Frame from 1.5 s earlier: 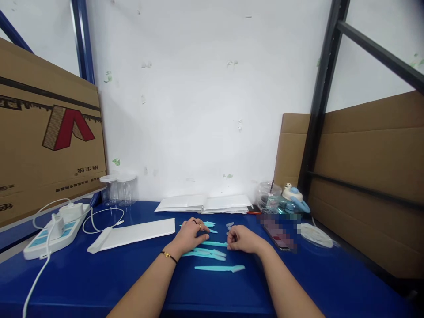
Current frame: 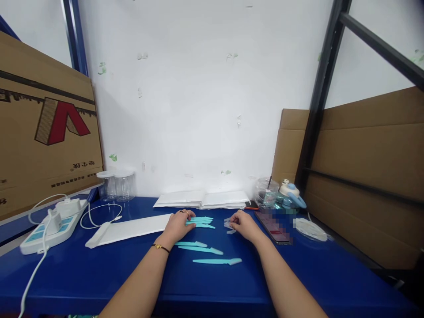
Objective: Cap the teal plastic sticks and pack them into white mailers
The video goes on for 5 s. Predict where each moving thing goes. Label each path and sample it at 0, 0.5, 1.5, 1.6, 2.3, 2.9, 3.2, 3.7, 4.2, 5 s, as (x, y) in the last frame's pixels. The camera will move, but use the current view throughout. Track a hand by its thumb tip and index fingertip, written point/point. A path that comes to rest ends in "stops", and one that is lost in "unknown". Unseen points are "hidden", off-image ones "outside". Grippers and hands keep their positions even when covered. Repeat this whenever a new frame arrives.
teal plastic stick: (217, 261) (217, 261) (217, 261) (217, 261) (215, 251) (204, 236) (202, 240) (207, 242) stops
teal plastic stick: (189, 244) (201, 236) hidden hidden hidden hidden hidden hidden hidden hidden
teal plastic stick: (201, 250) (201, 250) (205, 235) (197, 229) hidden hidden hidden hidden hidden hidden
left hand: (195, 224)/(194, 221) (198, 239)/(195, 238) (200, 237)/(197, 237) (197, 231)/(195, 231) (210, 254)/(211, 254) (201, 237)/(201, 240) (201, 242)/(201, 243) (204, 244)/(205, 245) (190, 228)/(192, 225) (193, 218)/(192, 224)
right hand: (231, 225)/(231, 225) (210, 234)/(214, 239) (221, 238)/(224, 237) (226, 229)/(228, 229) (232, 257)/(230, 254) (242, 231)/(239, 230) (235, 239)/(233, 238) (226, 245)/(224, 244) (243, 223)/(241, 225) (239, 224)/(240, 224)

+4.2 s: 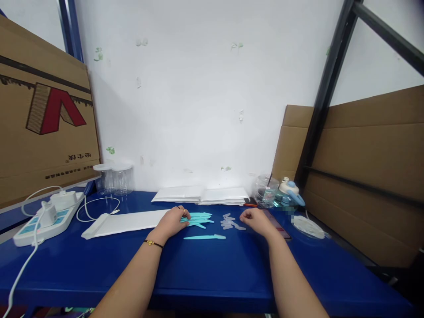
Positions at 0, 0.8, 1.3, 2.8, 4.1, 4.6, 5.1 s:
teal plastic stick: hidden (197, 214) (207, 218) (208, 232) hidden hidden hidden
teal plastic stick: hidden hidden hidden hidden (192, 223) (200, 212) (207, 216)
clear plastic cap: hidden (235, 215) (224, 213) (224, 232) hidden hidden hidden
clear plastic cap: hidden hidden hidden hidden hidden (223, 221) (223, 209)
left hand: (189, 223)/(190, 220) (192, 213)/(191, 219) (201, 216)/(202, 226) (193, 224)/(191, 225) (194, 225)/(187, 223) (195, 213)/(194, 217) (204, 217)/(205, 229)
right hand: (242, 219)/(240, 221) (238, 219)/(239, 220) (228, 214)/(228, 213) (229, 227)/(227, 229) (228, 226)/(226, 227) (227, 220)/(226, 223) (228, 210)/(225, 208)

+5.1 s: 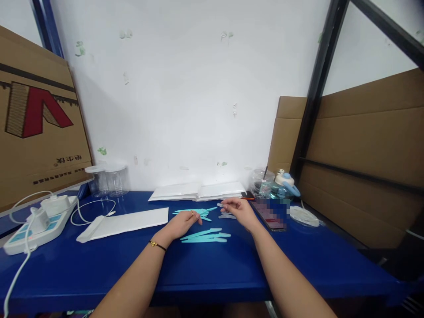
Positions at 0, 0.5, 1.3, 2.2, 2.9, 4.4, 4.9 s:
teal plastic stick: (204, 212) (204, 224) hidden hidden hidden hidden hidden
teal plastic stick: hidden hidden (196, 221) (203, 216) (201, 229) hidden hidden
clear plastic cap: (219, 205) (216, 221) hidden hidden hidden hidden hidden
clear plastic cap: hidden hidden hidden (216, 212) (215, 226) hidden hidden
left hand: (200, 213)/(202, 225) (202, 220)/(200, 227) (193, 219)/(193, 221) (200, 216)/(198, 219) (198, 218)/(197, 219) (192, 217)/(192, 219) (196, 220)/(196, 220)
right hand: (224, 205)/(222, 203) (219, 221)/(217, 220) (231, 217)/(230, 218) (219, 216)/(220, 215) (223, 216)/(221, 213) (218, 216)/(216, 215) (217, 219)/(214, 219)

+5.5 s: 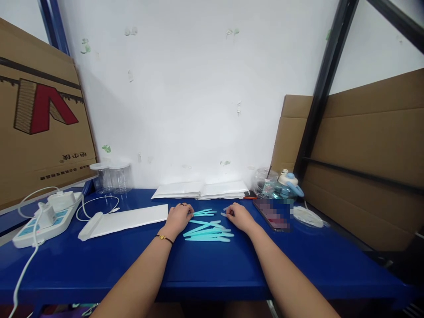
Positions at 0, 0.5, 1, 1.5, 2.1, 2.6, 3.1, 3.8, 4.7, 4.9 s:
clear plastic cap: (224, 214) (223, 207) (218, 203) (214, 207) hidden hidden hidden hidden hidden hidden
left hand: (191, 214)/(192, 215) (193, 206)/(194, 210) (195, 213)/(191, 219) (195, 214)/(192, 220) (192, 213)/(196, 211) (193, 211)/(193, 213) (193, 210)/(192, 212) (193, 211)/(192, 213) (195, 214)/(195, 209) (197, 217)/(197, 218)
right hand: (229, 216)/(227, 216) (228, 208)/(226, 208) (226, 204)/(221, 203) (220, 209)/(213, 208) (236, 206)/(232, 205) (231, 216)/(229, 215) (220, 212)/(217, 212) (221, 211)/(219, 213) (230, 206)/(225, 205) (230, 208)/(228, 206)

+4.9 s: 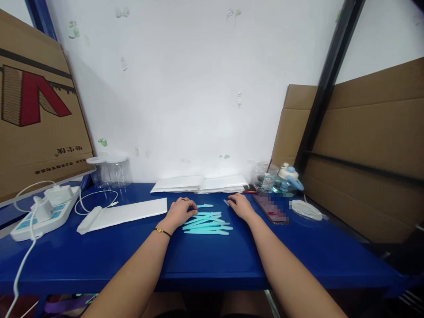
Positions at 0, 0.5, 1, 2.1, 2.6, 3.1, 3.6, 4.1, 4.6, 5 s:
bunch of teal plastic sticks: hidden hidden hidden hidden (210, 222) (205, 229) (205, 236) (205, 236) (237, 304) (258, 215)
clear plastic cap: (226, 202) (226, 198) (220, 196) (216, 201) hidden hidden hidden hidden hidden hidden
left hand: (196, 211)/(196, 212) (194, 204)/(193, 207) (196, 203)/(194, 206) (197, 204)/(196, 207) (204, 220)/(202, 201) (202, 234)/(202, 229) (200, 243)/(199, 235) (218, 241)/(210, 247) (237, 298)/(241, 294) (152, 229)/(150, 204)
right hand: (230, 202)/(228, 200) (226, 199)/(225, 199) (223, 195)/(222, 196) (220, 200)/(218, 201) (216, 209)/(214, 205) (209, 233)/(207, 230) (212, 240)/(205, 230) (198, 218)/(190, 189) (226, 305)/outside (243, 200)/(250, 213)

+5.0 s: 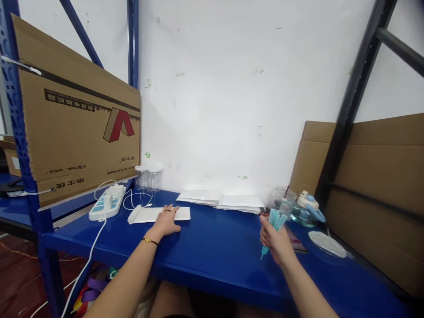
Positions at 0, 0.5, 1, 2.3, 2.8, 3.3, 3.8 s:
white mailer: (160, 215) (181, 225) (196, 252) (214, 236) (212, 232) (211, 225) (209, 229)
bunch of teal plastic sticks: (272, 231) (262, 240) (220, 222) (232, 196) hidden hidden hidden
left hand: (179, 230)/(179, 208) (178, 242)/(194, 233) (207, 256)/(193, 225) (227, 228)/(217, 210) (224, 228)/(212, 208) (220, 235)/(207, 203) (203, 232)/(207, 216)
right hand: (260, 216)/(266, 229) (248, 230)/(251, 239) (216, 230)/(214, 226) (217, 194)/(215, 196) (216, 193)/(211, 184) (215, 217)/(218, 189) (223, 213)/(229, 221)

